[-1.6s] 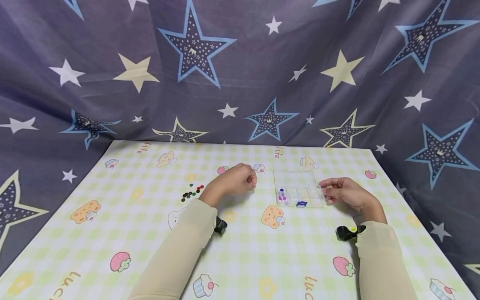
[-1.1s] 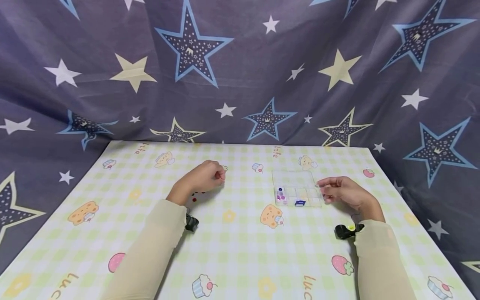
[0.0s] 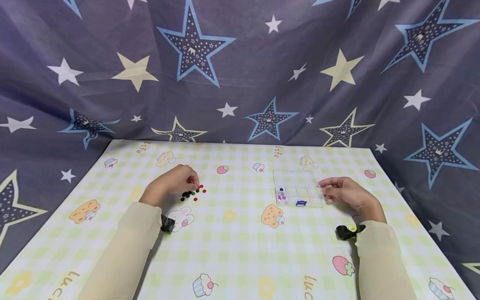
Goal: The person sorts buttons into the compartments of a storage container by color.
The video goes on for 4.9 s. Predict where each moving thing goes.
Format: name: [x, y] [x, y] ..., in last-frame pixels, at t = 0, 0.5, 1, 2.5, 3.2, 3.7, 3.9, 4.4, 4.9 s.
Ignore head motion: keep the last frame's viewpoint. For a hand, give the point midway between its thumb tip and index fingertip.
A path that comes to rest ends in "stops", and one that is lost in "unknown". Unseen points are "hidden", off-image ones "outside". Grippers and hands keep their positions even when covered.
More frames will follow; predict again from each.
small red button: [198, 187] [197, 187] [198, 187] [228, 178] [267, 184] [283, 188] [289, 189] [295, 192] [293, 198]
left hand: [192, 187] [192, 187] [191, 188] [220, 177] [257, 184] [274, 188] [279, 189] [286, 193] [282, 192]

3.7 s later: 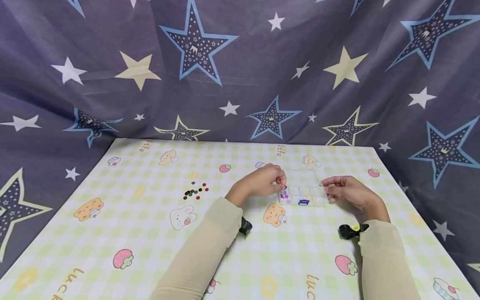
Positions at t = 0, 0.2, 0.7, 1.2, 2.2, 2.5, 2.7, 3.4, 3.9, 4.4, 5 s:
small red button: [286, 187] [292, 188] [298, 191] [296, 197] stops
left hand: [276, 187] [282, 188] [288, 192] [284, 191] [245, 180] [231, 176] [223, 175] [200, 178] [199, 184] stops

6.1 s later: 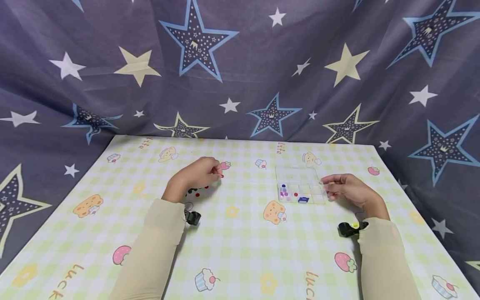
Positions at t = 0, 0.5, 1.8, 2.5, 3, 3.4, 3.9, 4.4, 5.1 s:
small red button: [222, 176] [238, 178] [285, 184] [298, 189] [298, 195] stops
left hand: [215, 176] [231, 178] [275, 184] [289, 188] [285, 186] [270, 181] [245, 177] [216, 178] [201, 186]

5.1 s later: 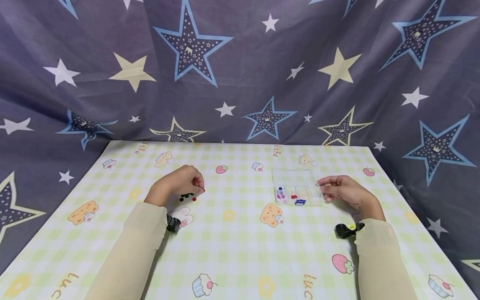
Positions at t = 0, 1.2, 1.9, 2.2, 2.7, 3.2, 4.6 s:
small red button: [203, 190] [211, 182] [233, 178] [243, 178] [256, 178] [273, 181] [293, 195]
left hand: [197, 190] [204, 183] [225, 178] [235, 178] [248, 178] [264, 182] [282, 194]

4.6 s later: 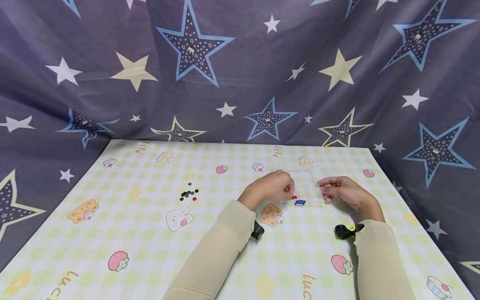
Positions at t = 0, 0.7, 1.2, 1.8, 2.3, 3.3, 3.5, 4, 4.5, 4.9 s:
small red button: [194, 198] [194, 198] [194, 198] [194, 198] [194, 198] [195, 198] [195, 198] [193, 199] [199, 195] [206, 192]
left hand: [282, 194] [265, 187] [243, 183] [221, 183] [199, 186] [189, 198] [189, 198] [186, 199] [192, 196] [200, 192]

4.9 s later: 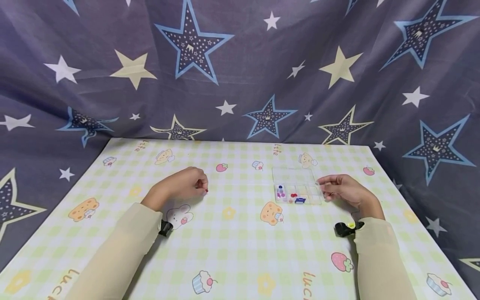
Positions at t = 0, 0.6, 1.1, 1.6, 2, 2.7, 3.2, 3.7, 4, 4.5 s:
small red button: [206, 191] [227, 187] [242, 184] [259, 182] [273, 184] [293, 191] stops
left hand: [200, 191] [219, 186] [233, 183] [249, 183] [264, 185] [283, 190] [283, 190] [282, 190] [278, 189] [266, 186]

